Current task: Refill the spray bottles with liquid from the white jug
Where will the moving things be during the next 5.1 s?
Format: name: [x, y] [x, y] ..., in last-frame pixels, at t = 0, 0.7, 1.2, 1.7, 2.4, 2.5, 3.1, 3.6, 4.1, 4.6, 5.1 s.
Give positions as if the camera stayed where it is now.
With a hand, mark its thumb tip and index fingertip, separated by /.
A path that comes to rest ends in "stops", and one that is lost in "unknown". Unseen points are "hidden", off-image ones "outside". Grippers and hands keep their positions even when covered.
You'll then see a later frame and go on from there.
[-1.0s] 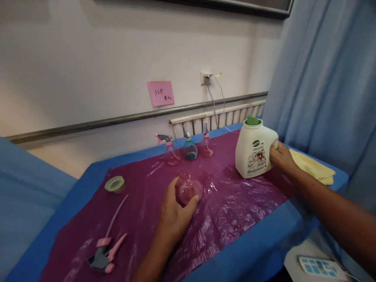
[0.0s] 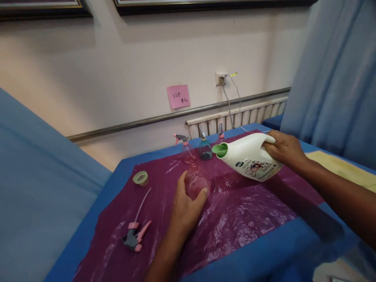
white jug with green spout: [251, 157] [245, 161] [245, 161] [245, 161] [244, 162] [244, 162] [243, 162] [242, 163] stops
clear pink bottle body: [197, 183] [185, 188] [185, 182] [188, 179] [187, 176] stops
left hand: [204, 190]/[187, 173] [190, 192]/[177, 174] [190, 187]/[181, 164] [190, 187]/[185, 163] [186, 187]/[186, 163] [186, 187]/[186, 163] [183, 186]/[186, 160] [181, 187]/[187, 162] [181, 187]/[189, 162] stops

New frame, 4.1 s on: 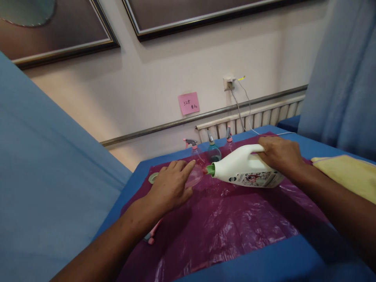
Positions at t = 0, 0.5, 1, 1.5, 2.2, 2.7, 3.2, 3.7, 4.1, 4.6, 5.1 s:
left hand: [188, 187]/[196, 164] [186, 188]/[196, 165] [186, 188]/[197, 165] [186, 188]/[198, 165] [187, 188]/[197, 167] [186, 186]/[197, 165] [188, 187]/[197, 167] [188, 187]/[198, 168] [188, 187]/[199, 168] [188, 186]/[201, 168] [191, 184]/[203, 169]

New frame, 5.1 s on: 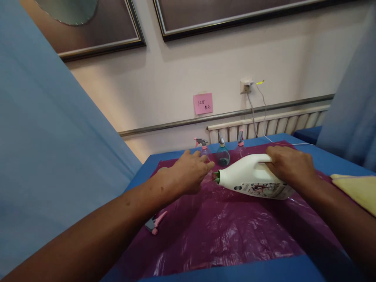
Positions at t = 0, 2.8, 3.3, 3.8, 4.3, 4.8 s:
white jug with green spout: [256, 178] [291, 164] stops
clear pink bottle body: [207, 178] hidden [219, 192] [210, 195] [217, 195] [217, 194]
grey and pink spray head with tube: [153, 224] [153, 224] [155, 225] [183, 160] [254, 153] [245, 158]

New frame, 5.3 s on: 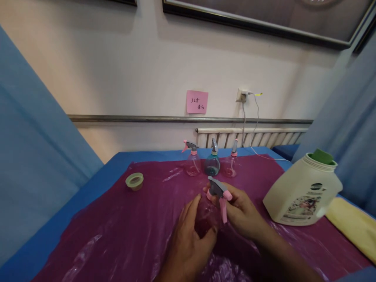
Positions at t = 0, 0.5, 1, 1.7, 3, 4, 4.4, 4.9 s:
clear pink bottle body: [206, 217] [207, 219] [211, 218] [208, 217] [208, 222] [213, 225] [212, 217] [231, 229]
grey and pink spray head with tube: [218, 192] [209, 190] [210, 188] [209, 187] [216, 187] [215, 186] [217, 180] [222, 184]
left hand: [213, 222]/[203, 195] [210, 224]/[202, 194] [212, 222]/[206, 196] [211, 221]/[201, 196] [214, 231]/[203, 197] [210, 220]/[202, 193] [202, 217]/[195, 192] [196, 207]/[194, 207]
right hand: [212, 201]/[205, 193] [204, 200]/[206, 191] [201, 203]/[200, 181] [203, 204]/[207, 192] [211, 207]/[209, 199] [209, 201]/[205, 193] [210, 194]/[205, 183] [241, 204]/[233, 199]

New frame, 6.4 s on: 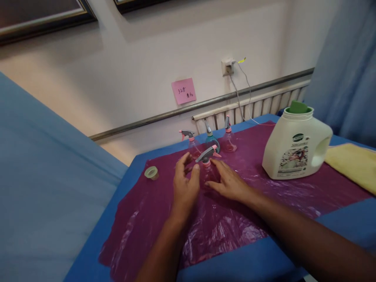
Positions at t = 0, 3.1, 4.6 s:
clear pink bottle body: [209, 177] [208, 179] [216, 183]
grey and pink spray head with tube: [207, 155] [200, 155] [215, 160]
left hand: [196, 165]/[190, 154] [205, 188]/[203, 182] [222, 181]/[213, 173]
right hand: [208, 182]/[207, 160] [220, 165]/[223, 168] [211, 171]/[217, 166]

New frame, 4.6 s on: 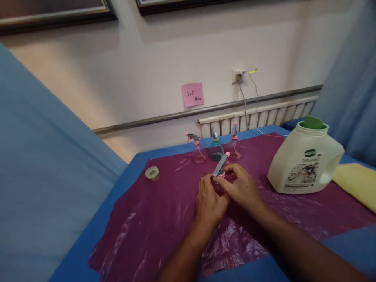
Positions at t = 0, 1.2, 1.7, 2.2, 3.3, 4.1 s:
grey and pink spray head with tube: [221, 166] [220, 170] [226, 138] [142, 216] [141, 225] [141, 225]
left hand: [226, 189]/[218, 179] [227, 191]/[218, 181] [226, 193]/[215, 175] [231, 197]/[217, 176] [225, 191]/[208, 172] unknown
right hand: [217, 177]/[222, 173] [217, 172]/[214, 168] [221, 145]/[224, 141] [150, 213]/[144, 215] [289, 210]/[283, 196] [332, 163]/[341, 155]

